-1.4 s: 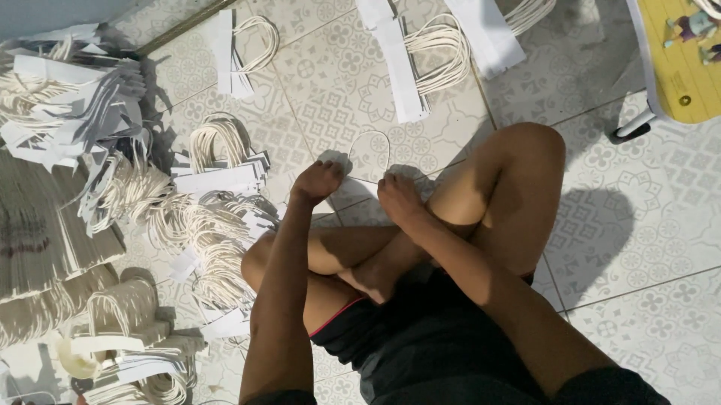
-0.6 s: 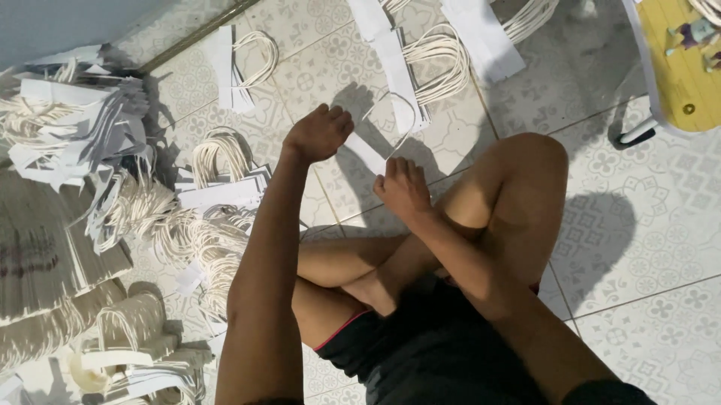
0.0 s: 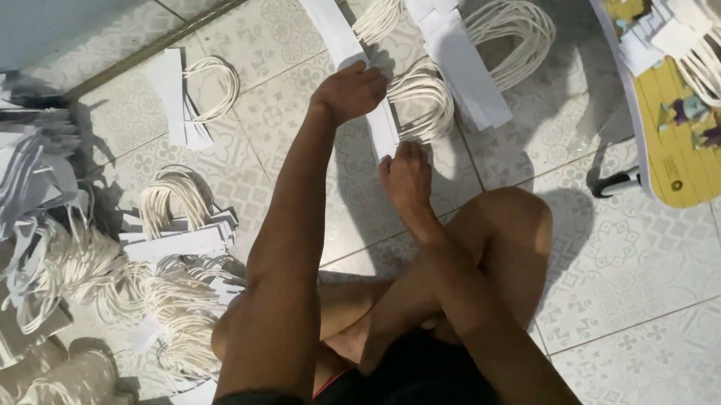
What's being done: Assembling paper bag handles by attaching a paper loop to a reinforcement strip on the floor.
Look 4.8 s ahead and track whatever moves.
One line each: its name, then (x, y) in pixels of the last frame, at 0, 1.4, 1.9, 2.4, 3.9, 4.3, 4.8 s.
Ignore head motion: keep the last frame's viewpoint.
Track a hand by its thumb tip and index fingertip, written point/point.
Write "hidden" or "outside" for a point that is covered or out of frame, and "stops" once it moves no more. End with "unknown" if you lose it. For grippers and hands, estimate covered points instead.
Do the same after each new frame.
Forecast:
white paper bag handle with strip: (383, 126) (376, 85) stops
white paper bag handle with strip: (176, 97) (239, 100) (244, 108) (251, 109) (356, 200) stops
right hand: (388, 159)/(400, 151) (211, 121)/(234, 102) (207, 121)/(232, 92) (245, 127)/(239, 102) (375, 228)/(362, 228) stops

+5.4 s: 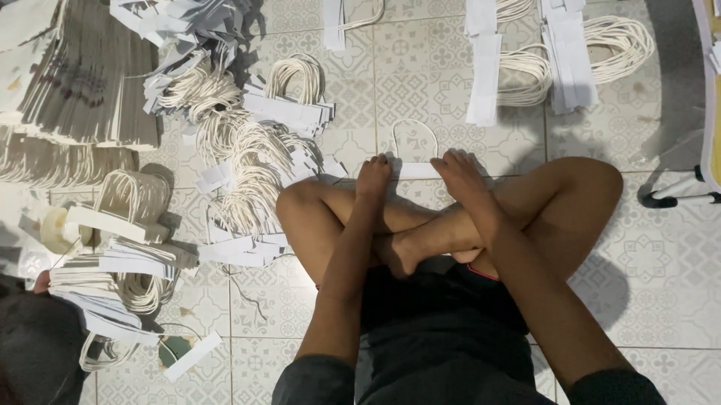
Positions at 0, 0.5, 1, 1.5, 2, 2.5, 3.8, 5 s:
right hand: (446, 173)/(433, 161) (405, 177)/(392, 162) (401, 185)/(400, 186) (402, 187)/(401, 188) (425, 183)/(423, 167) (443, 176)/(446, 167) (409, 161)/(415, 145) (410, 178)/(415, 161)

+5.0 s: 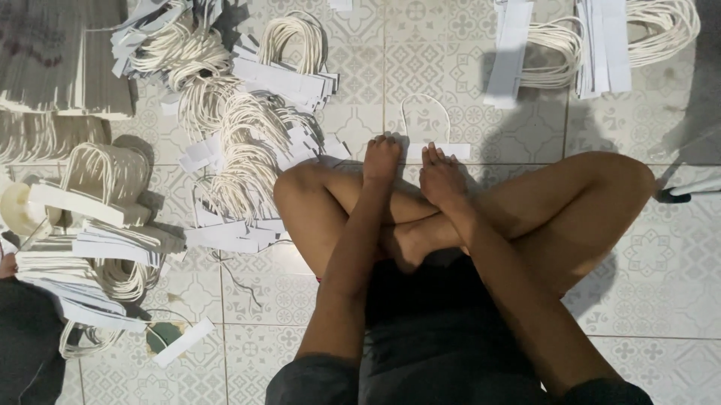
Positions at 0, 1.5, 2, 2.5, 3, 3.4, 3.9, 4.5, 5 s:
white paper bag handle with strip: (422, 151) (426, 151) (422, 152) (426, 147) (426, 147) (422, 153) (424, 159) (420, 171) (424, 168)
left hand: (392, 149)/(394, 148) (392, 150)/(393, 149) (391, 150)/(392, 150) (395, 145)/(394, 149) (393, 146)/(393, 148) (391, 151)/(391, 153) (390, 162)/(392, 163) (386, 189)/(389, 178) (402, 181)/(400, 163)
right hand: (421, 170)/(426, 148) (456, 166)/(473, 148) (429, 163)/(445, 137) (405, 170)/(407, 147) (417, 173)/(412, 146) (437, 175)/(435, 150) (450, 186)/(450, 159) (449, 197)/(454, 167) (450, 196)/(457, 166)

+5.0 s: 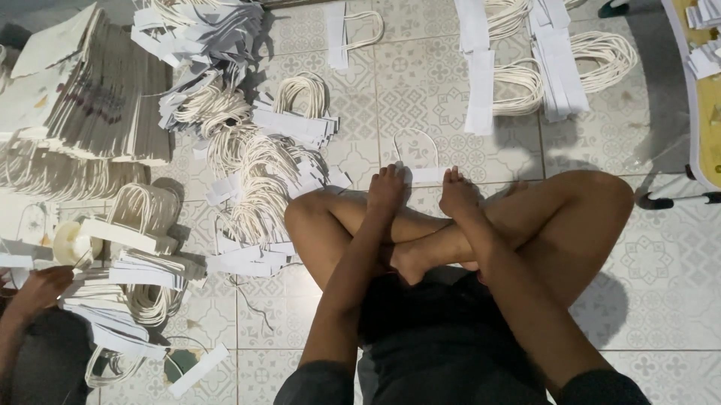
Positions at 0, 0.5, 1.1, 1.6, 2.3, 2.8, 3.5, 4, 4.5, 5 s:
white paper bag handle with strip: (421, 174) (414, 172) (414, 169) (413, 165) (415, 160) (414, 161) (415, 156) (420, 158) (416, 160) (414, 162)
left hand: (403, 185)/(400, 170) (437, 187)/(435, 167) (431, 190)/(425, 173) (430, 191)/(426, 171) (429, 188)/(427, 163) (431, 184)/(428, 166) (430, 181)/(427, 162) (433, 179)/(429, 160) (431, 185)/(427, 165) (427, 191)/(422, 166)
right hand: (446, 197)/(451, 172) (443, 194)/(449, 168) (443, 186)/(444, 160) (437, 179)/(432, 152) (432, 171)/(432, 149) (427, 145)/(433, 134) (425, 119)/(428, 104) (428, 122)/(433, 111) (429, 158)/(434, 146) (426, 166)/(431, 154)

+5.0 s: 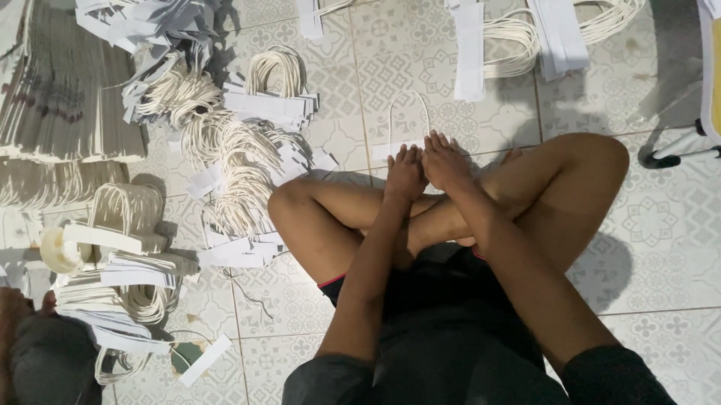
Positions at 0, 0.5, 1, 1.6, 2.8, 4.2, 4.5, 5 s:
white paper bag handle with strip: (409, 147) (411, 148) (410, 145) (411, 141) (400, 151) (403, 172) (403, 164) (407, 165)
left hand: (425, 177)/(419, 150) (427, 181)/(420, 155) (430, 167)/(421, 145) (429, 162)/(419, 142) (423, 177)/(415, 156) (423, 202)/(418, 182) (428, 194)/(416, 168) (428, 193)/(416, 168)
right hand: (423, 152)/(427, 137) (421, 150)/(426, 131) (420, 113)/(426, 97) (415, 101)/(424, 85) (413, 150)/(421, 131) (419, 170)/(423, 153) (417, 141)/(422, 125) (416, 131)/(421, 116)

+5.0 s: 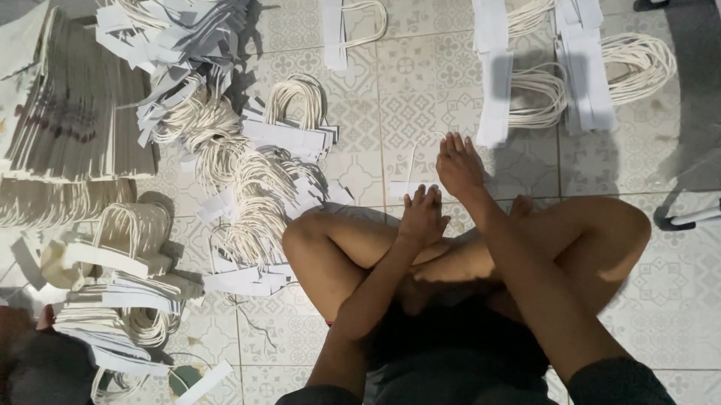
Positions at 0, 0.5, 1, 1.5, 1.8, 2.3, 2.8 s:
white paper bag handle with strip: (427, 189) (425, 191) (423, 196) (434, 208) (426, 210) (424, 212) (427, 216)
left hand: (447, 219)/(436, 193) (448, 221)/(435, 194) (441, 219)/(437, 197) (425, 218)/(430, 212) (398, 215)/(401, 190) (394, 219)/(392, 203) (395, 216)/(394, 206)
right hand: (439, 155)/(444, 140) (437, 152)/(441, 134) (441, 186)/(444, 169) (454, 210)/(447, 189) (451, 217)/(446, 199) (447, 219)/(444, 204) (450, 216)/(447, 205)

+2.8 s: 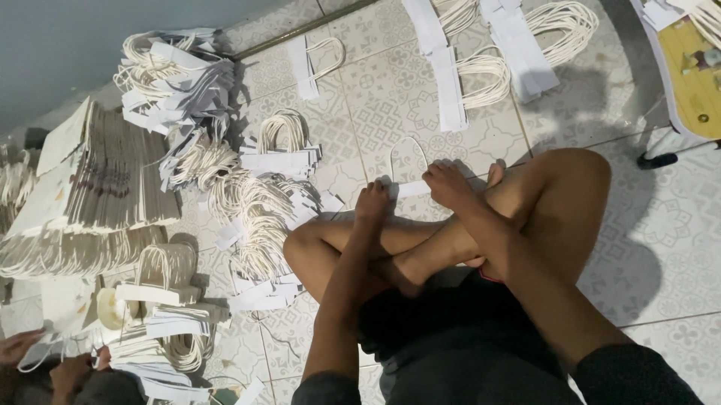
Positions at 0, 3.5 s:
white paper bag handle with strip: (410, 189) (435, 14)
right hand: (432, 185)/(427, 177) (332, 47)/(332, 18)

